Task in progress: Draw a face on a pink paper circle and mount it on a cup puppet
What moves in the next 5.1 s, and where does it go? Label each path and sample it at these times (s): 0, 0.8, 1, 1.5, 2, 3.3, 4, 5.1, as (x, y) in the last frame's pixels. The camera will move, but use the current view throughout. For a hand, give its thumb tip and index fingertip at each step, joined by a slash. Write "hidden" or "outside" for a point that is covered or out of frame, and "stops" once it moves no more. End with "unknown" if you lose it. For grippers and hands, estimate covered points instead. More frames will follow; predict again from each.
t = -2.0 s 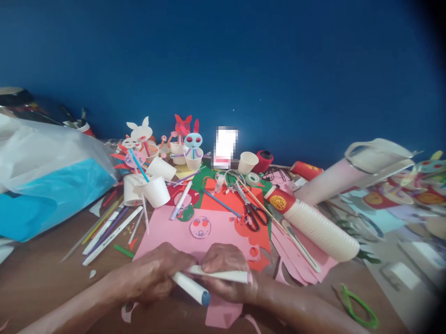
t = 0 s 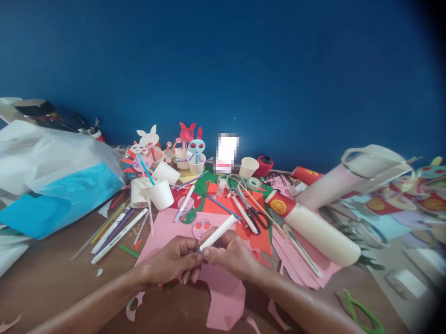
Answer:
white marker with blue end: (217, 233) (244, 216) (232, 225) (227, 228) (223, 232) (222, 233) (225, 231) (269, 198)
blue marker cap: (197, 250) (178, 226) (173, 228) (177, 239) (181, 249) (181, 249) (181, 249) (166, 219)
left hand: (208, 257)/(204, 266) (186, 233)/(184, 237) (185, 226)/(185, 230) (183, 243)/(206, 236) (185, 244)/(204, 240) (185, 244)/(202, 241) (185, 244)/(202, 241) (178, 219)/(182, 218)
right hand: (205, 245)/(205, 245) (229, 213)/(222, 212) (215, 223)/(215, 226) (213, 229)/(216, 235) (210, 231)/(210, 234) (211, 232)/(212, 235) (212, 231)/(213, 235) (257, 193)/(257, 193)

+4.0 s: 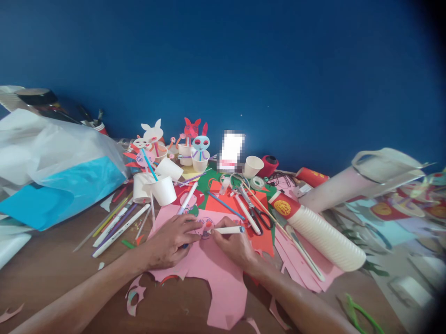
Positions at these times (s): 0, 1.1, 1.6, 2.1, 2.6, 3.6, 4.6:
white marker with blue end: (227, 230) (274, 199) (269, 200) (260, 202) (248, 211) (230, 226) (228, 227)
blue marker cap: (183, 246) (169, 216) (174, 215) (179, 215) (187, 227) (191, 240) (191, 240)
left hand: (187, 241)/(204, 239) (181, 216)/(184, 215) (177, 214)/(179, 219) (183, 218)/(188, 216) (188, 228)/(197, 226) (192, 240)/(205, 235) (191, 240)/(205, 237)
right hand: (214, 229)/(216, 233) (262, 192)/(262, 193) (256, 195)/(258, 197) (249, 197)/(250, 200) (241, 205)/(237, 209) (215, 227)/(220, 233) (215, 229)/(219, 234)

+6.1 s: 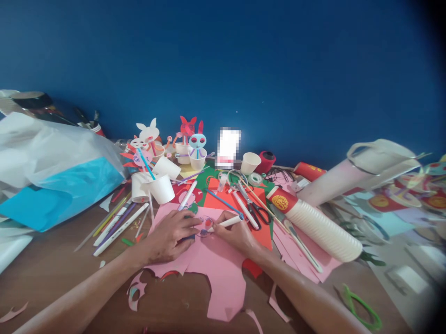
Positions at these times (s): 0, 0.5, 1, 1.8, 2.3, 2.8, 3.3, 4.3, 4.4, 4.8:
white marker with blue end: (228, 222) (228, 223) (226, 223) (223, 225) (222, 226) (225, 222) (237, 210) (266, 196) (267, 196) (263, 195)
blue marker cap: (190, 237) (190, 237) (190, 236) (190, 236) (190, 236) (190, 236) (189, 235) (180, 211) (181, 211) (184, 213)
left hand: (191, 237)/(202, 235) (190, 237)/(202, 234) (191, 236)/(205, 228) (192, 237)/(206, 227) (191, 237)/(205, 227) (192, 236)/(206, 226) (191, 235)/(204, 228) (176, 212)/(186, 206) (178, 213)/(187, 206) (182, 218)/(188, 211)
right hand: (214, 224)/(219, 230) (214, 225)/(218, 231) (212, 226)/(215, 229) (211, 227)/(213, 232) (209, 229)/(212, 234) (211, 225)/(214, 230) (225, 209)/(226, 213) (265, 186)/(257, 192) (265, 186)/(261, 193) (258, 188)/(258, 194)

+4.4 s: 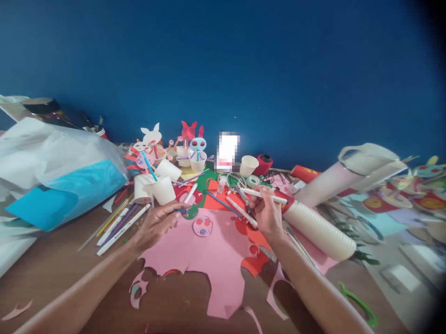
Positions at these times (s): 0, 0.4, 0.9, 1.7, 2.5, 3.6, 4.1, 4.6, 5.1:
white marker with blue end: (264, 196) (261, 195) (232, 225) (224, 232) (240, 225) (248, 231) stops
blue marker cap: (182, 212) (184, 214) (194, 223) (197, 231) hidden hidden (227, 218) stops
pink paper circle with a face: (203, 225) (203, 225) (203, 225) (203, 225) (203, 225) (203, 225) (200, 230) (201, 235) (240, 192)
white paper cup with blue straw: (163, 190) (163, 190) (163, 190) (163, 190) (163, 190) (163, 190) (163, 190) (159, 193) (184, 228)
left hand: (179, 213)/(187, 207) (183, 217)/(189, 211) (194, 225)/(200, 222) (198, 231)/(201, 235) (183, 214)/(191, 210) unknown
right hand: (262, 186)/(258, 194) (256, 189)/(256, 194) (221, 225)/(222, 225) (212, 235)/(214, 233) (225, 226)/(217, 220) (207, 222)/(208, 220) (208, 225)/(209, 225) (212, 227)/(210, 230) (243, 187)/(240, 191)

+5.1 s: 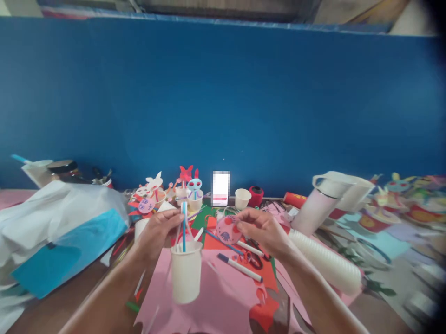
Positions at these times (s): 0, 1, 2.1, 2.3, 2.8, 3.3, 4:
pink paper circle with a face: (229, 229) (225, 215) (223, 216) (222, 218) (222, 219) (220, 219) (216, 217)
white paper cup with blue straw: (186, 272) (209, 290) (218, 293) (216, 291) (212, 293) (214, 291) (213, 279)
left hand: (186, 215)/(186, 220) (217, 233)/(218, 233) (226, 237)/(223, 239) (225, 235)/(223, 241) (223, 231)/(222, 238) (221, 232)/(218, 238) (218, 227)/(218, 232)
right hand: (236, 223)/(234, 227) (229, 209)/(226, 213) (226, 209)/(225, 216) (225, 211)/(223, 216) (225, 212)/(222, 216) (223, 210)/(220, 214) (215, 223)/(215, 225)

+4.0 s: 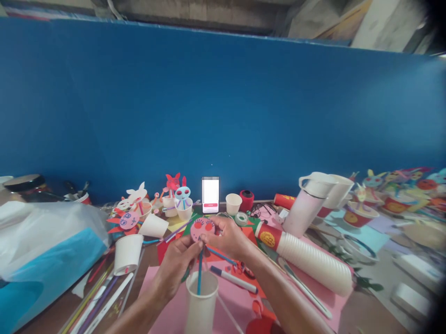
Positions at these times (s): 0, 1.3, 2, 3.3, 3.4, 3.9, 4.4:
pink paper circle with a face: (203, 230) (200, 226) stops
white paper cup with blue straw: (201, 303) (201, 296) (196, 296) (201, 299) (201, 299) (198, 293) (202, 292)
right hand: (203, 236)/(204, 238) (203, 230)/(200, 230) (198, 230)/(201, 235) stops

